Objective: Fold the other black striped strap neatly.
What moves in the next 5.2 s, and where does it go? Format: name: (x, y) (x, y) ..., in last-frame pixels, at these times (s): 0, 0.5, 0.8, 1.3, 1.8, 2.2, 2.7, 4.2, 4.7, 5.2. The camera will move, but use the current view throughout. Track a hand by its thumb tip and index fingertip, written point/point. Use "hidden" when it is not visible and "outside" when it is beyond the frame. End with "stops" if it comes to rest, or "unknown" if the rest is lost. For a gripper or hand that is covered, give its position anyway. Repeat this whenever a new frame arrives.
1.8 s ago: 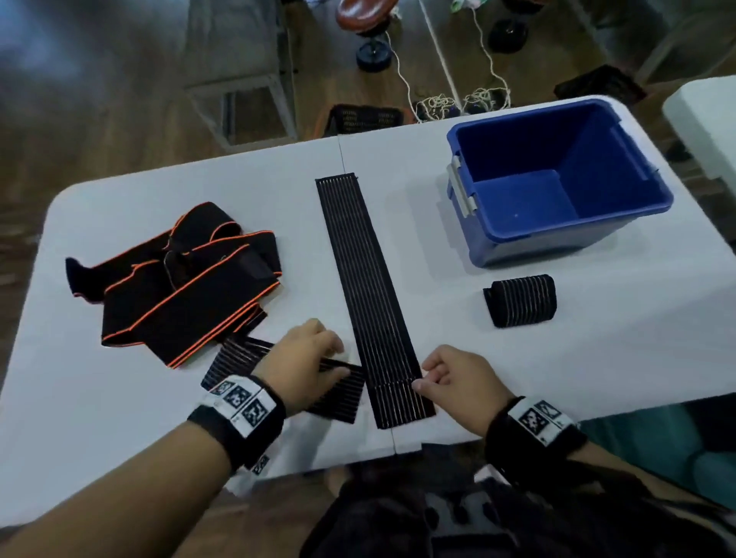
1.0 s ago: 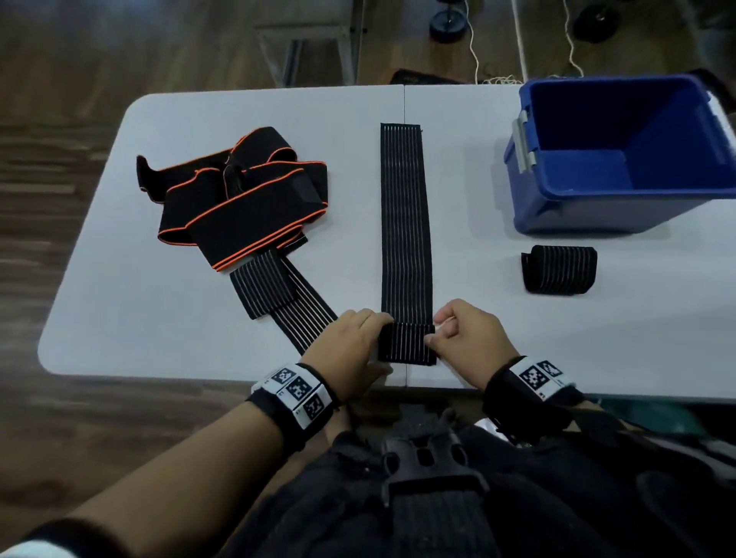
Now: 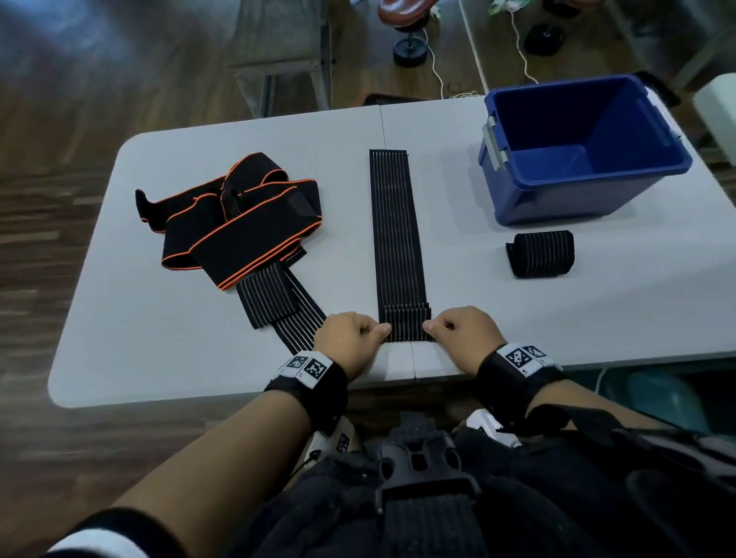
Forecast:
black striped strap: (398, 247) (397, 249) (396, 247) (393, 243) (397, 255) (397, 256) (400, 256) (406, 275) (408, 279) (409, 285)
left hand: (387, 322)/(377, 340) (391, 322)/(384, 306) (399, 335)/(389, 304) (383, 315)/(384, 314) (388, 313)/(375, 326) (399, 323)/(386, 296) (383, 306)/(379, 318) (380, 300)/(375, 317) (386, 323)/(383, 281) (385, 296)/(383, 308)
right hand: (427, 319)/(433, 339) (423, 318)/(430, 305) (415, 339)/(422, 302) (424, 311)/(423, 309) (421, 306)/(443, 327) (418, 323)/(425, 293) (421, 306)/(431, 316) (422, 296)/(441, 319) (417, 331)/(424, 286) (424, 291)/(440, 308)

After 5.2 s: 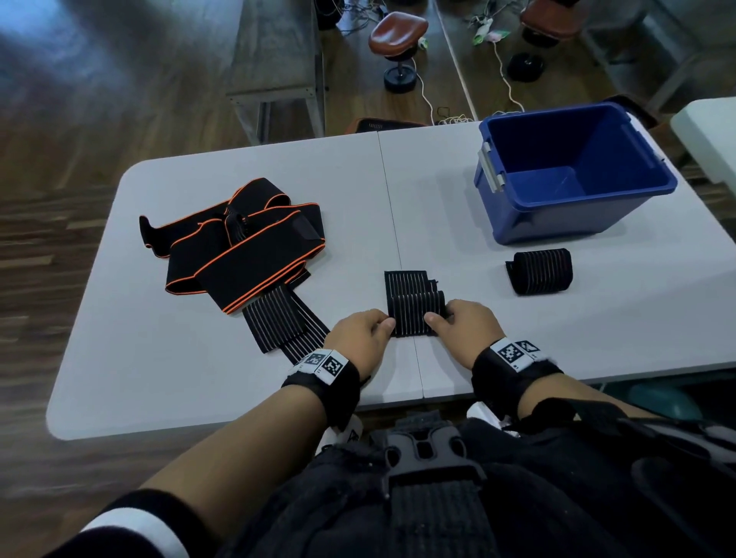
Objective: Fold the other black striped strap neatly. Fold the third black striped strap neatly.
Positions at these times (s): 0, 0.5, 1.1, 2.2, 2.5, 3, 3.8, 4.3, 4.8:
black striped strap: (413, 305) (409, 305) (406, 307) (454, 294) (487, 277) stops
black striped strap: (284, 322) (284, 322) (284, 322) (284, 322) (284, 322) (284, 322) (308, 342) stops
left hand: (390, 316)/(389, 329) (389, 313)/(387, 291) (388, 336)/(391, 288) (435, 304)/(431, 289) (467, 298)/(466, 271) (384, 310)/(386, 297) (286, 347)/(277, 314) (280, 326)/(280, 329) (278, 328)/(274, 326)
right hand: (429, 311)/(445, 328) (417, 308)/(439, 296) (418, 326)/(425, 276) (481, 309)/(482, 293) (512, 298)/(516, 279) (439, 308)/(433, 297) (359, 372)/(358, 372) (368, 374)/(330, 342) (344, 360)/(339, 344)

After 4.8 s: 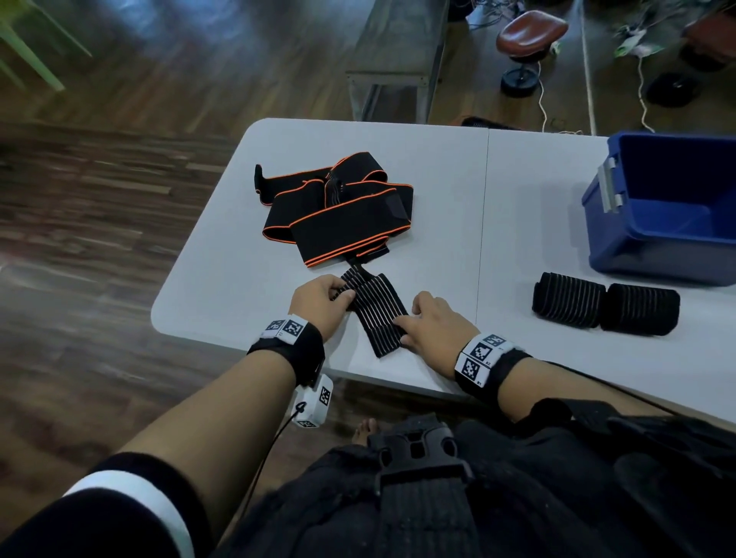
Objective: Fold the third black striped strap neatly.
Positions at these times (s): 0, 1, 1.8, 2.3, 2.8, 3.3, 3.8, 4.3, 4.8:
black striped strap: (375, 308) (385, 290) (376, 282) (377, 287) (384, 290) (395, 271) (408, 134) (495, 128) (529, 133)
black strap with orange edges: (338, 209) (335, 200) (296, 187) (304, 182) (308, 174) stops
left hand: (350, 290)/(346, 287) (338, 258)/(330, 211) (273, 187)/(251, 175) (300, 229)/(283, 228) (348, 259)/(342, 241) (351, 202)/(354, 198) outside outside outside
right hand: (402, 336)/(400, 321) (445, 283)/(423, 281) (430, 264)/(410, 262) (429, 273)/(409, 271) (442, 283)/(424, 279) (441, 257)/(431, 249) (464, 41)/(475, 12) outside outside

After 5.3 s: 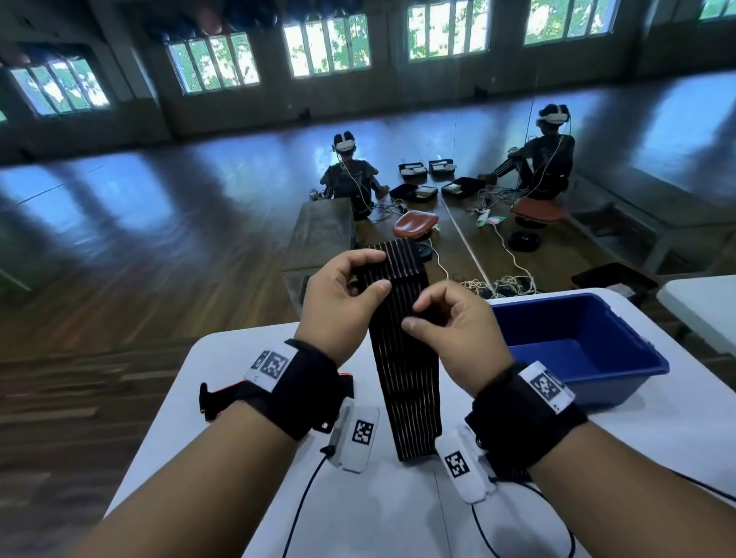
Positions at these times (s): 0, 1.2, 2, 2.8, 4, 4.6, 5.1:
black striped strap: (405, 351) (421, 456) (419, 459) (416, 457) (416, 449) (415, 441) (417, 452)
left hand: (386, 283)/(383, 257) (401, 362)/(395, 351) outside/(400, 550) outside outside/(406, 519) (402, 527)/(404, 529) (410, 520)/(396, 548)
right hand: (404, 324)/(417, 312) outside/(455, 548) outside/(453, 549) outside (445, 548)/(444, 513) (452, 528)/(450, 515) (455, 529)/(470, 546)

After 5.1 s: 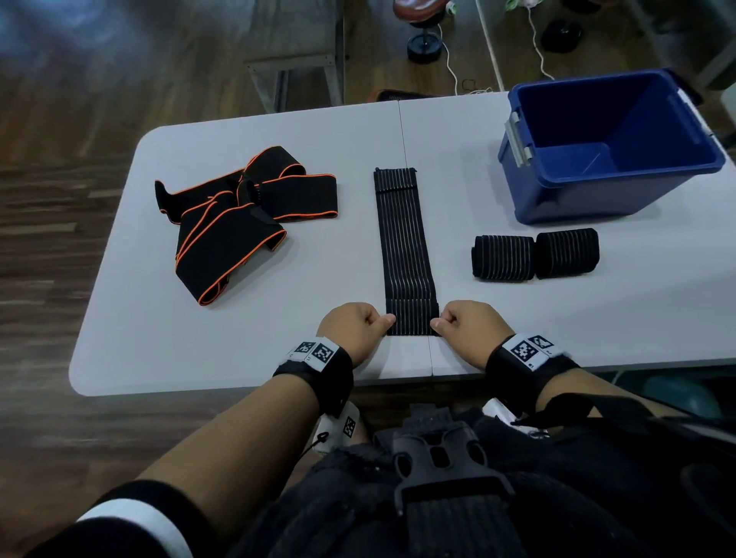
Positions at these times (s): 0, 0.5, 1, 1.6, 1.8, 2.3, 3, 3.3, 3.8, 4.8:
black striped strap: (405, 253) (405, 255) (405, 254) (405, 257) (405, 258) (405, 256) (407, 270) (406, 272) (400, 278) (407, 277)
left hand: (392, 311)/(377, 331) (392, 316)/(388, 297) (395, 327)/(390, 296) (395, 304)/(379, 324) (394, 305)/(373, 295) (394, 318)/(390, 281) (388, 295)/(381, 318) (391, 303)/(380, 289) (405, 321)/(392, 293) (393, 284)/(374, 313)
right hand: (435, 317)/(447, 330) (433, 321)/(432, 296) (437, 323)/(432, 299) (431, 300)/(448, 322) (432, 302)/(443, 290) (434, 316)/(433, 282) (435, 294)/(447, 319) (432, 299)/(440, 286) (431, 313)/(428, 276) (413, 289)/(436, 285)

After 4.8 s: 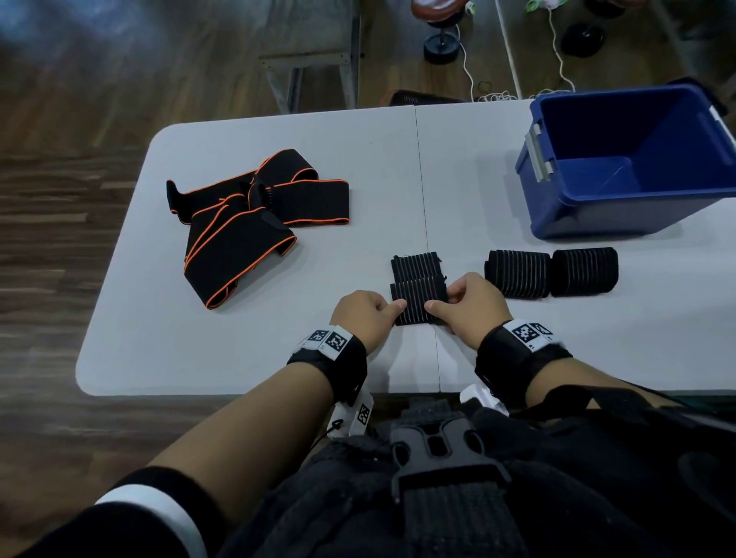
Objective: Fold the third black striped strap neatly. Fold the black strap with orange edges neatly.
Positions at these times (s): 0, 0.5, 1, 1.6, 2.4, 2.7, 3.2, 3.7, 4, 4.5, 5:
black striped strap: (417, 290) (413, 286) (409, 297) (420, 308) (637, 292) (627, 280) (605, 270) (616, 268) (633, 261) (633, 261) hidden
left hand: (403, 296)/(382, 324) (399, 300)/(382, 306) (410, 321)/(406, 278) (412, 309)/(404, 290) (511, 293)/(519, 255) (508, 290)/(513, 253) (505, 295)/(511, 258) (491, 272)/(484, 247) (431, 282)/(432, 282) (262, 305)/(258, 295) (251, 275)/(229, 233)
right hand: (424, 302)/(447, 300) (418, 294)/(421, 285) (420, 310)/(410, 279) (434, 309)/(452, 290) (703, 292)/(711, 278) (682, 273)/(693, 263) (669, 261)/(674, 264) (700, 237)/(705, 240) (565, 238)/(569, 235) (366, 256)/(371, 256) (312, 263)/(318, 261)

